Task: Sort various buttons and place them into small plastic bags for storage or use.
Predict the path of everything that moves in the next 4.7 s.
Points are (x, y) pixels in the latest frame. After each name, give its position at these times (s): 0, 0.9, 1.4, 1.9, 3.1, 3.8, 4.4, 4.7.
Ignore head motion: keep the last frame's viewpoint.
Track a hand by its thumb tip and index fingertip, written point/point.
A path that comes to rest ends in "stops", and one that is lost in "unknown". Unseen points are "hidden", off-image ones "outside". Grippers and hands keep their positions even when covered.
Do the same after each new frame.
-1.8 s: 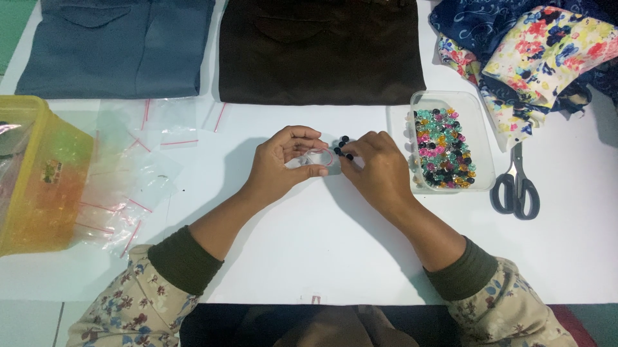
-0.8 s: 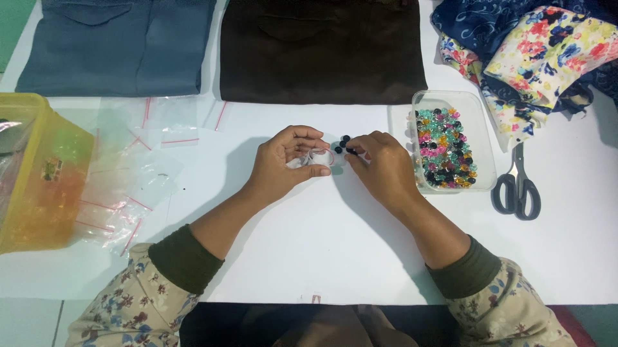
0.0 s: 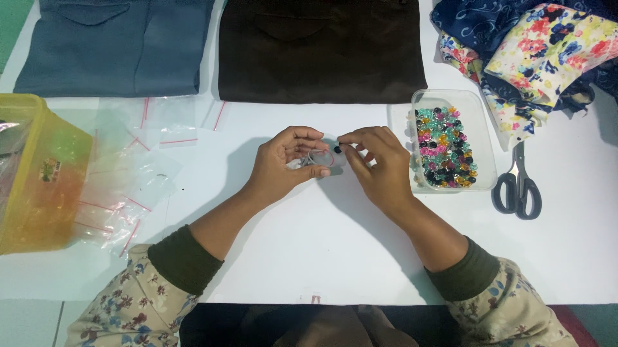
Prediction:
round black button: hidden hidden hidden hidden (343, 146) (320, 156) hidden hidden
right hand: (345, 145)/(340, 140) (343, 147)/(339, 138) (335, 149)/(330, 144) (343, 155)/(338, 148) (347, 151)/(341, 144) (331, 151)/(328, 145) (348, 139)/(342, 131) (329, 151)/(320, 146)

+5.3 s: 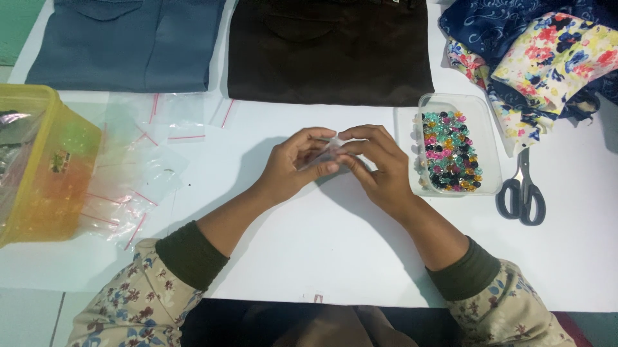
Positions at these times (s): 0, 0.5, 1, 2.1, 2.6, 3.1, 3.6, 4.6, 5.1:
small clear zip bag: (326, 154) (336, 158) (320, 170) outside outside hidden hidden hidden hidden
left hand: (338, 166)/(334, 135) (341, 162)/(340, 153) (320, 143)/(325, 150) outside outside (55, 141)/(62, 135) (414, 143)/(419, 147) (432, 143)/(437, 140) (430, 145)/(437, 142)
right hand: (339, 152)/(336, 152) (345, 149)/(350, 127) (340, 149)/(334, 131) outside outside (133, 163)/(129, 162) (477, 132)/(470, 118) (466, 156)/(461, 147) (463, 159)/(455, 148)

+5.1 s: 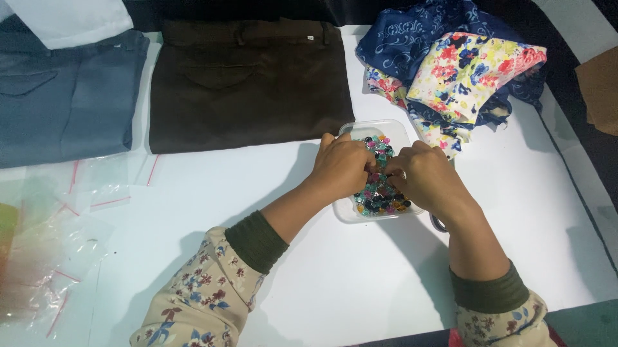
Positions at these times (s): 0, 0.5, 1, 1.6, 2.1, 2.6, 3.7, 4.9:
round black button: hidden hidden hidden (307, 172) (255, 179) (263, 178) stops
left hand: (362, 172)/(370, 167) (361, 175)/(369, 173) (364, 173)/(369, 172) (305, 177)/(306, 163) (255, 185)/(256, 170) (257, 182)/(259, 170) (364, 150)/(367, 150) (365, 152)/(370, 152)
right hand: (394, 182)/(386, 171) (391, 178)/(383, 168) (389, 173)/(383, 165) (333, 196)/(333, 202) (273, 184)/(269, 179) (274, 187)/(265, 179) (386, 157)/(384, 150) (384, 163)/(387, 156)

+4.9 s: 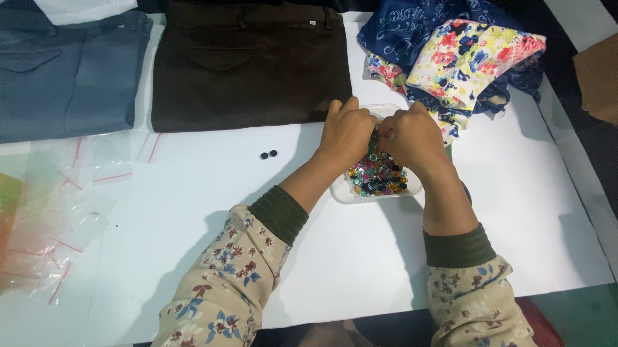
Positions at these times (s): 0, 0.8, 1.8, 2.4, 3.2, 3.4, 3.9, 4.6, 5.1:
left hand: (364, 131)/(368, 131) (364, 128)/(367, 122) (258, 176)/(260, 160) (359, 183)/(361, 154) (352, 164)/(356, 158) (353, 168)/(357, 164) (353, 142)/(359, 143) (357, 161)/(360, 164) (356, 154)/(361, 150)
right hand: (382, 143)/(385, 136) (376, 135)/(384, 129) (277, 171)/(273, 168) (377, 193)/(364, 142) (385, 160)/(375, 143) (379, 163)/(373, 152) (388, 147)/(376, 132) (380, 160)/(372, 149) (381, 163)/(372, 157)

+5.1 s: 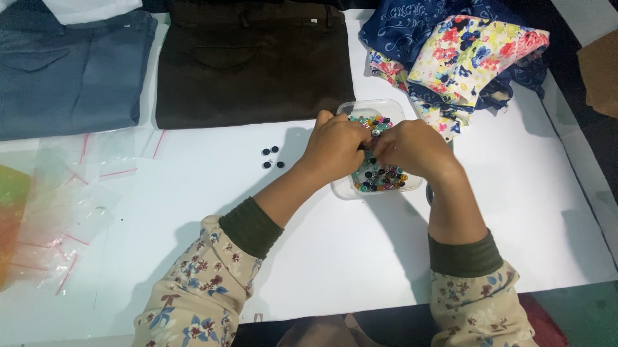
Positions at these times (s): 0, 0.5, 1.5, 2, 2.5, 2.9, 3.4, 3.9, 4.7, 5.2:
left hand: (359, 151)/(364, 147) (363, 154)/(367, 146) (260, 181)/(259, 168) (258, 181)/(257, 165) (259, 176)/(258, 164) (350, 178)/(355, 171) (364, 167)/(369, 167) (372, 151)/(374, 150) (366, 157)/(381, 139) (368, 161)/(382, 143)
right hand: (384, 160)/(375, 154) (371, 158)/(373, 151) (275, 175)/(281, 170) (270, 158)/(265, 155) (280, 150)/(275, 145) (387, 135)/(382, 123) (389, 169)/(381, 164) (392, 159)/(388, 148) (389, 177)/(383, 168) (379, 177)/(375, 163)

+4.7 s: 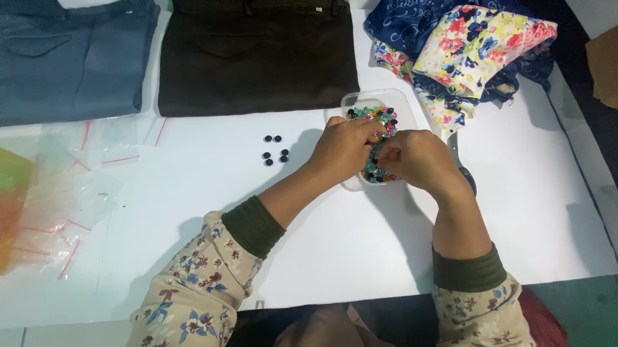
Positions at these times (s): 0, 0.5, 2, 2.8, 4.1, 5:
small clear zip bag: hidden hidden hidden (38, 238) (133, 209) (199, 163)
left hand: (366, 146)/(381, 129) (368, 150)/(382, 131) (240, 176)/(233, 160) (49, 244)/(32, 227) (131, 195)/(126, 187) (201, 149)/(201, 149)
right hand: (388, 166)/(382, 158) (379, 166)/(375, 153) (262, 177)/(261, 172) (59, 237)/(47, 211) (135, 188)/(133, 198) (201, 149)/(206, 139)

